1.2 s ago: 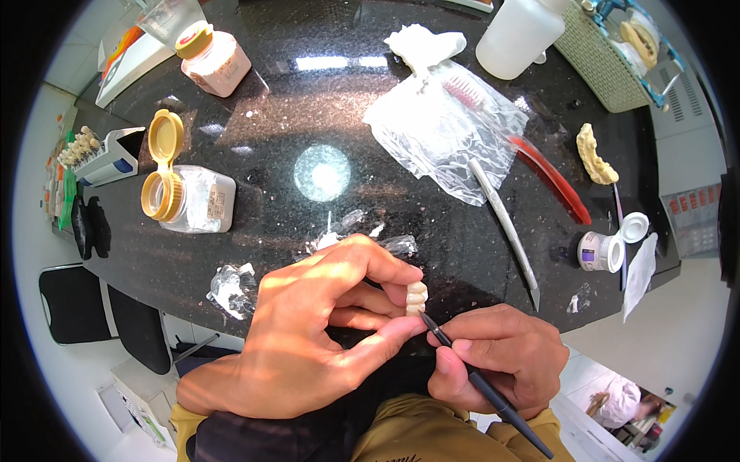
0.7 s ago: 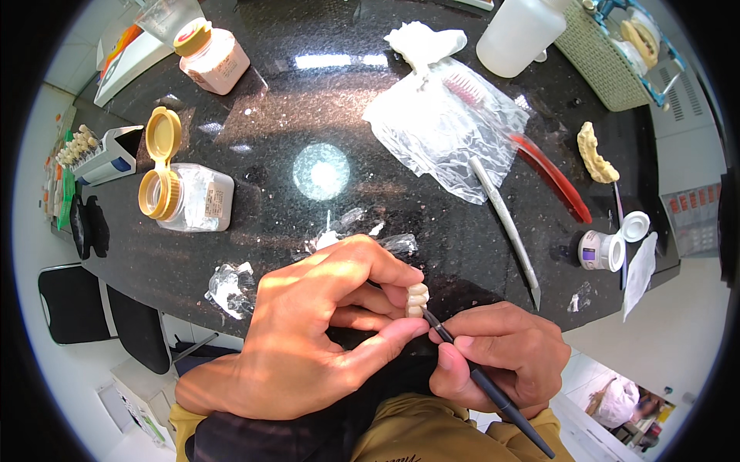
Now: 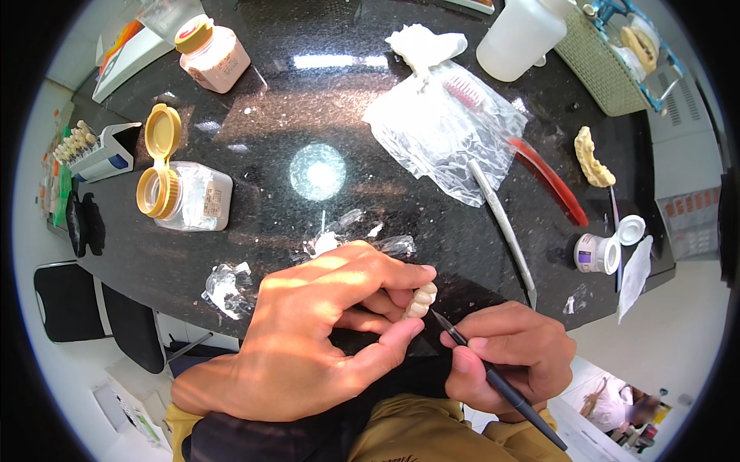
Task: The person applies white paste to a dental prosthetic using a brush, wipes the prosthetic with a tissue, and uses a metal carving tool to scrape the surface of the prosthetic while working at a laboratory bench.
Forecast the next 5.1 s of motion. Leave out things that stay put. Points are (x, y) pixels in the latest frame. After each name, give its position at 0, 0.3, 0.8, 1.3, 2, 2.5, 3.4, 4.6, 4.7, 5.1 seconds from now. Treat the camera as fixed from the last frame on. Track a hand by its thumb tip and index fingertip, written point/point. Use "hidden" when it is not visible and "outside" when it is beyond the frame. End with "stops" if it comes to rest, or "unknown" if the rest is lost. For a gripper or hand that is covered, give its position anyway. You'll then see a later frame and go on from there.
black fine-tipped brush: (495, 379) (498, 381) (496, 381) (501, 380) (493, 386) (529, 366) (519, 376) (469, 423) (498, 411) (494, 395)
left hand: (409, 329)/(423, 274) (404, 329)/(436, 279) (404, 330)/(441, 282) (407, 330)/(439, 284) (412, 335)/(426, 287) (406, 328)/(441, 279) (402, 332)/(442, 285) (399, 329)/(435, 284) (401, 329)/(433, 282) (409, 330)/(401, 282)
right hand: (434, 350)/(469, 343) (441, 350)/(471, 344) (439, 346)/(468, 343) (440, 348)/(471, 343) (429, 352)/(466, 345) (475, 351)/(509, 331) (449, 347)/(474, 338) (412, 412)/(426, 400) (437, 403)/(455, 388) (429, 370)/(462, 359)

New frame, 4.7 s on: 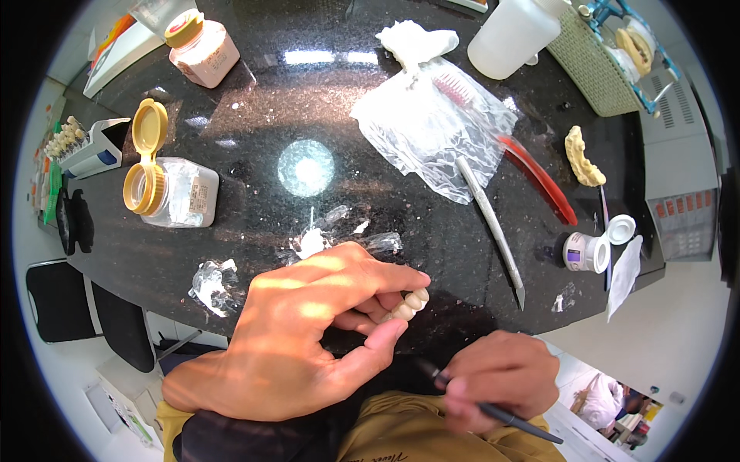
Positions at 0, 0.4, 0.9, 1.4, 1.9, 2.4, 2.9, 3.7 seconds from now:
ivory dental bridge: (410, 304) (396, 299) (395, 302) (396, 303) (397, 303) (395, 304) (395, 303) (393, 292)
black fine-tipped brush: (486, 408) (481, 391) (472, 385) (470, 385) (473, 385) (475, 383) (472, 385) (443, 417)
left hand: (387, 326)/(419, 279) (395, 327)/(386, 279) (389, 328)/(383, 285) (392, 331)/(381, 285) (394, 332)/(383, 287) (397, 333)/(383, 289) (395, 333)/(384, 287) (380, 319)/(393, 276)
right hand: (425, 400)/(442, 385) (416, 367)/(449, 356) (415, 354)/(446, 348) (404, 355)/(440, 350) (406, 355)/(442, 350) (410, 355)/(444, 346) (405, 355)/(436, 349) (411, 401)/(397, 392)

